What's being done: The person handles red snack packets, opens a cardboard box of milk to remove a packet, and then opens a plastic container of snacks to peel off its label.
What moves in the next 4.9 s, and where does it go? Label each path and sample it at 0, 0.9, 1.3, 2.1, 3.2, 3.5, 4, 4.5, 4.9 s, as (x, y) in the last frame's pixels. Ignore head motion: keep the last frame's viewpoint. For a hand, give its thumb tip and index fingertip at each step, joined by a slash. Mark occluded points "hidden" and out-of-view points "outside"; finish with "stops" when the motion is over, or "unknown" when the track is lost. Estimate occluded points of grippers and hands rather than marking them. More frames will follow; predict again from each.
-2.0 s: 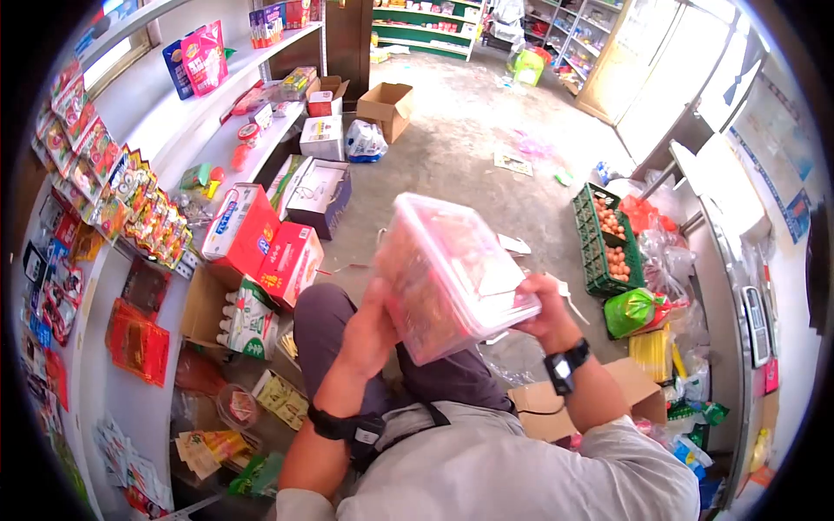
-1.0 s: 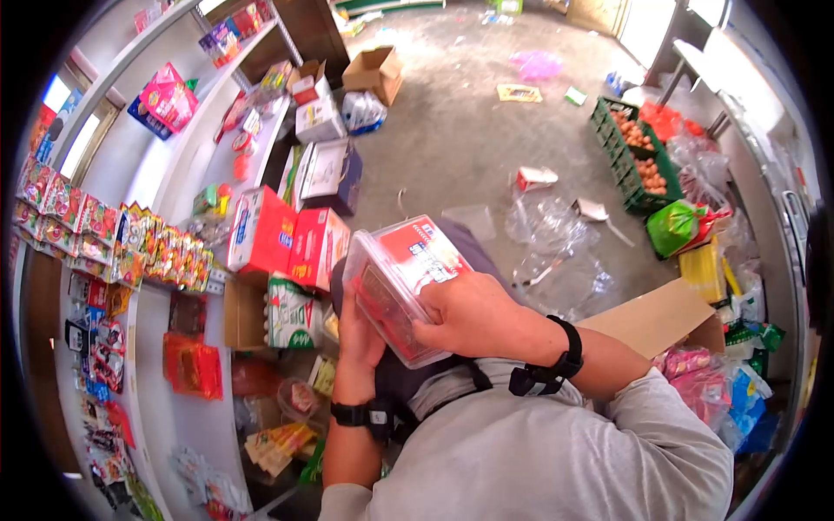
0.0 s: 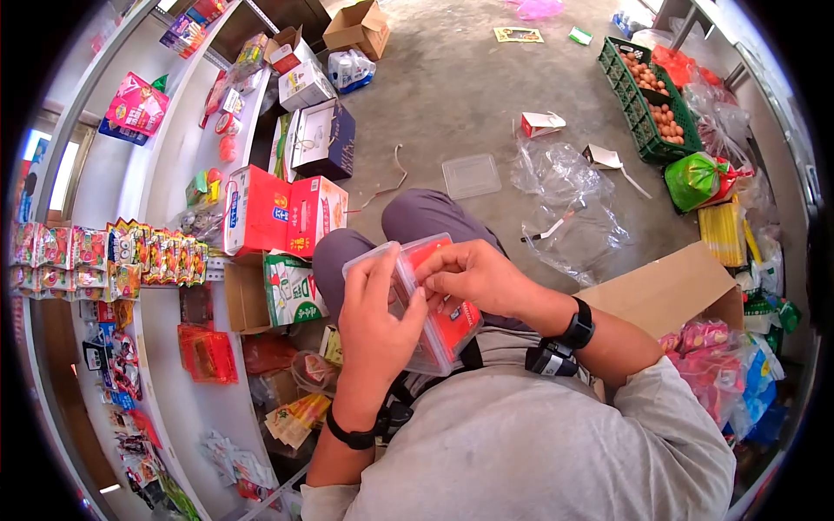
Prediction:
clear rectangular tub of red snack packets: (430, 306) (443, 298) (435, 298) (428, 291) (429, 290) (429, 292) (432, 295) (388, 323) (371, 339)
clear rectangular plastic lid: (401, 313) (423, 310) (415, 310) (410, 303) (414, 306) (416, 317) (408, 315) (351, 338) (335, 359)
left hand: (416, 293)/(396, 250) (416, 269)/(412, 235) (406, 266)/(401, 236) (388, 264)/(396, 239) (412, 262)/(397, 244) (407, 261)/(394, 244) (390, 272)/(381, 250) (333, 316)/(330, 272) (313, 334)/(316, 289)
right hand: (430, 278)/(420, 283) (433, 266)/(422, 265) (428, 265)/(426, 263) (423, 260)/(413, 265) (422, 262)/(408, 267) (424, 258)/(401, 264) (414, 259)/(399, 280) (371, 313)/(345, 321) (346, 340)/(328, 333)

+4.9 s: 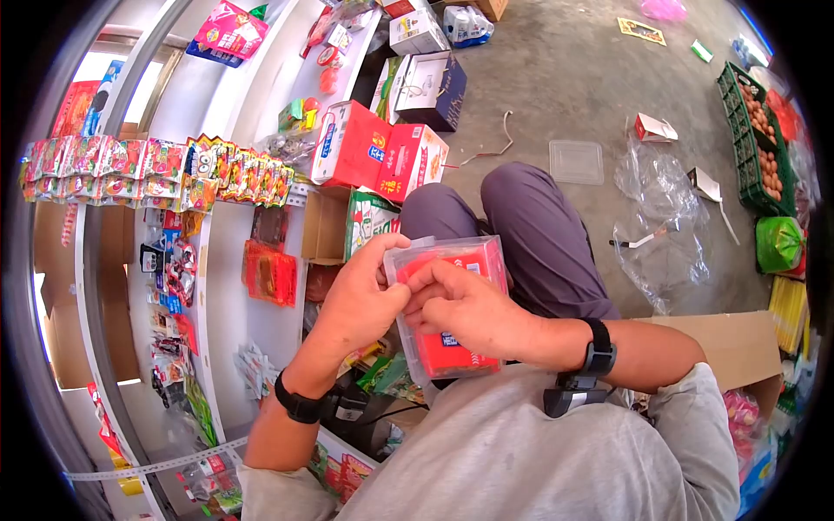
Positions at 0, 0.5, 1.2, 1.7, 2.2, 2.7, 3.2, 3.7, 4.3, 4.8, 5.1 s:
clear rectangular tub of red snack packets: (450, 310) (452, 304) (446, 308) (446, 306) (444, 306) (444, 307) (446, 306) (446, 311) (458, 303) (470, 291) (472, 287)
clear rectangular plastic lid: (407, 320) (412, 311) (406, 317) (406, 316) (404, 315) (406, 317) (407, 317) (407, 321) (423, 312) (443, 301) (447, 297)
left hand: (391, 289)/(405, 244) (404, 290)/(406, 236) (395, 290)/(406, 249) (398, 284)/(410, 247) (395, 276)/(409, 246) (398, 290)/(410, 250) (395, 276)/(408, 246) (396, 275)/(401, 259) (417, 279)/(422, 240) (433, 278)/(440, 263) (438, 269)/(447, 249)
right hand: (425, 306)/(407, 293) (433, 292)/(425, 288) (429, 310)/(415, 301) (426, 304)/(420, 300) (420, 308)/(420, 302) (422, 309)/(421, 305) (422, 306)/(422, 303) (417, 314)/(416, 310) (438, 291)/(437, 289) (466, 273)/(465, 274) (472, 266)/(472, 268)

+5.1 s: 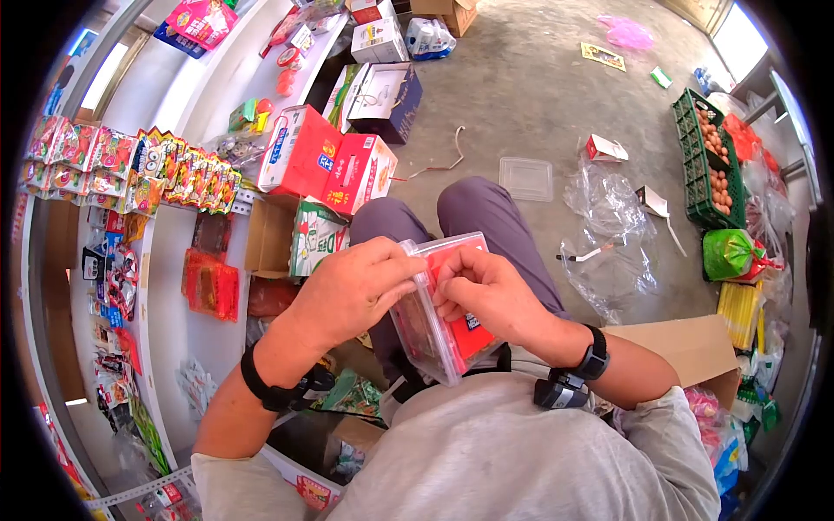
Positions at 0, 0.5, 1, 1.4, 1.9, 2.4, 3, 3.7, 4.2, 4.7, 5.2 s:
clear rectangular tub of red snack packets: (446, 306) (451, 295) (449, 300) (440, 309) (432, 314) (424, 316) (428, 313) (432, 319) (431, 317) (439, 302) (444, 300)
clear rectangular plastic lid: (420, 317) (441, 303) (465, 310) (480, 314) (491, 314) (492, 312) (486, 309) (484, 314) (486, 314) (476, 298) (424, 320)
left hand: (409, 287)/(420, 267) (430, 270)/(439, 229) (452, 272)/(439, 234) (440, 290)/(417, 252) (437, 295)/(412, 255) (429, 295)/(406, 254) (435, 289)/(410, 250) (437, 289)/(414, 251) (435, 293)/(415, 252) (433, 270)/(419, 227) (412, 277)/(401, 236)
right hand: (445, 284)/(443, 286) (460, 271)/(467, 255) (476, 270)/(483, 254) (464, 279)/(476, 267) (460, 278)/(472, 270) (456, 273)/(462, 264) (497, 255)/(502, 240) (464, 288)/(476, 273) (451, 283)/(468, 273) (472, 245)/(466, 247) (431, 270)/(425, 277)

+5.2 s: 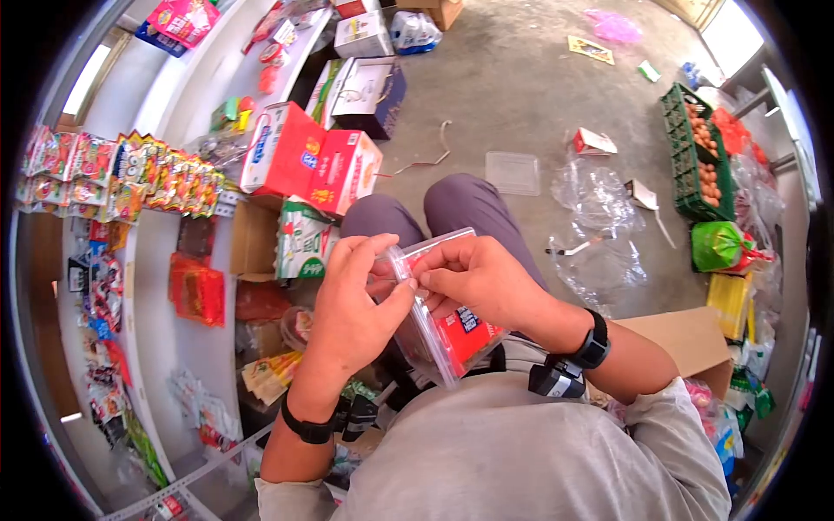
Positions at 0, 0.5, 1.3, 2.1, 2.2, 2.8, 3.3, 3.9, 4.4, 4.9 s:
clear rectangular tub of red snack packets: (440, 306) (463, 310) (475, 306) (468, 276) (469, 268) (449, 269) (232, 329) (336, 298) (333, 186) (329, 151)
clear rectangular plastic lid: (414, 319) (426, 328) (432, 326) (505, 97) (524, 112) (550, 118) stops
left hand: (406, 284)/(393, 241) (397, 279)/(401, 237) (442, 345)/(450, 332) (474, 125)/(483, 81) (448, 144)/(445, 115) (411, 307)/(399, 309) (246, 366)/(245, 365) (332, 321)/(331, 334) (323, 212)/(322, 224) (320, 165)/(328, 175)
right hand: (426, 275)/(419, 282) (429, 289)/(426, 290) (451, 266)/(470, 252) (502, 238)/(517, 238) (507, 229)/(521, 232) (481, 196)/(490, 200) (418, 210)/(422, 206) (512, 187)/(515, 192) (535, 194)/(538, 200) (530, 177)/(532, 181)

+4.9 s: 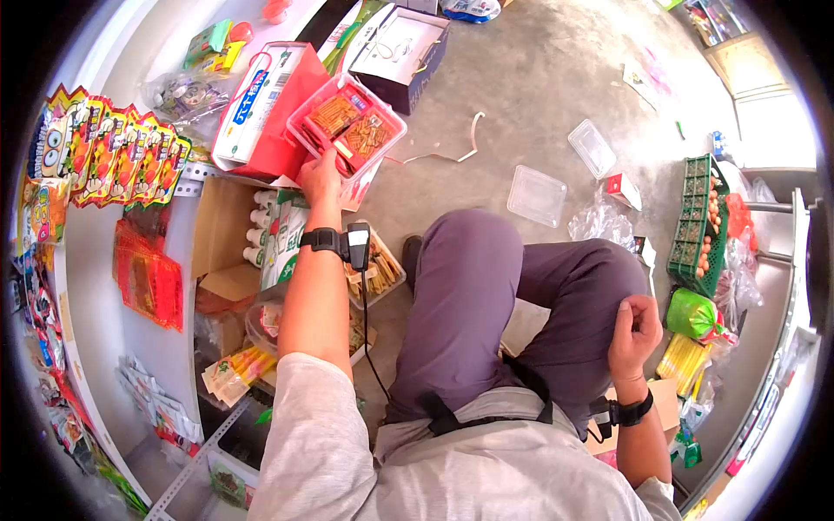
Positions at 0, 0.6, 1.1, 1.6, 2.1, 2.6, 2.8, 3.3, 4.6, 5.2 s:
green snack bags: (290, 425) (290, 425) (290, 425) (290, 425) (290, 425) (290, 425) (290, 425) (319, 413) (414, 253) (404, 188)
left hand: (331, 145)/(338, 159) (364, 304)/(374, 302) (341, 398)/(342, 395) (393, 420)/(391, 411) (332, 459)/(332, 454) (283, 411)/(278, 401) (285, 394)/(283, 385) (306, 388)/(306, 390) (399, 233)/(374, 214) (366, 394)/(357, 386)
right hand: (627, 302)/(627, 306) (611, 328)/(613, 330) (548, 349)/(554, 346) (409, 353)/(412, 342) (395, 375)/(394, 370) (438, 331)/(438, 326) (466, 314)/(467, 310) (467, 324)/(470, 323) (581, 259)/(585, 260) (489, 246)/(488, 245)

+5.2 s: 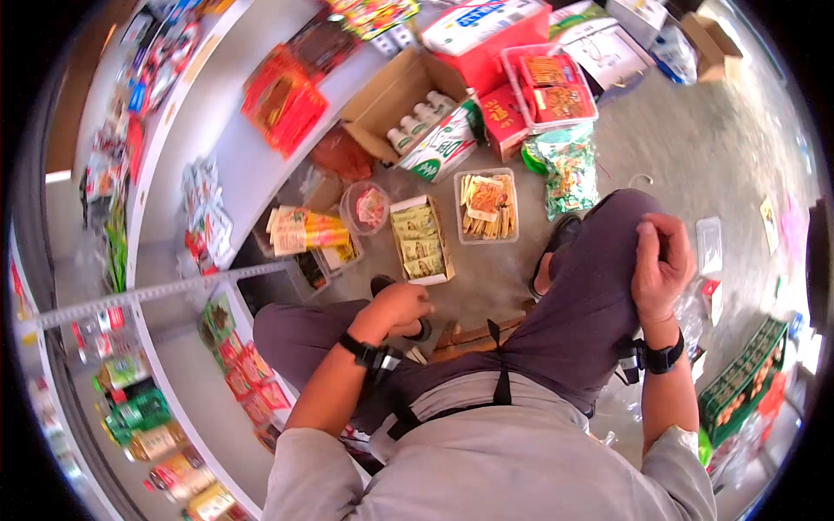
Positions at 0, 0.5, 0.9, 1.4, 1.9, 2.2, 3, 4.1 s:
round clear tub of snack packets: (366, 207) (366, 207) (366, 207) (366, 207) (366, 207) (367, 208) (358, 222) (472, 289)
left hand: (431, 308)/(425, 298) (414, 354)/(410, 348) (406, 361)/(402, 350) (319, 279)/(320, 278) (409, 253)/(404, 262) (367, 225)/(377, 233) (356, 245)/(363, 246) (451, 290)/(450, 295)
right hand: (648, 223)/(648, 222) outside outside (547, 209)/(557, 200) (550, 175)/(550, 166) (565, 174)/(565, 167) (562, 174)/(562, 166) (568, 191)/(570, 182)

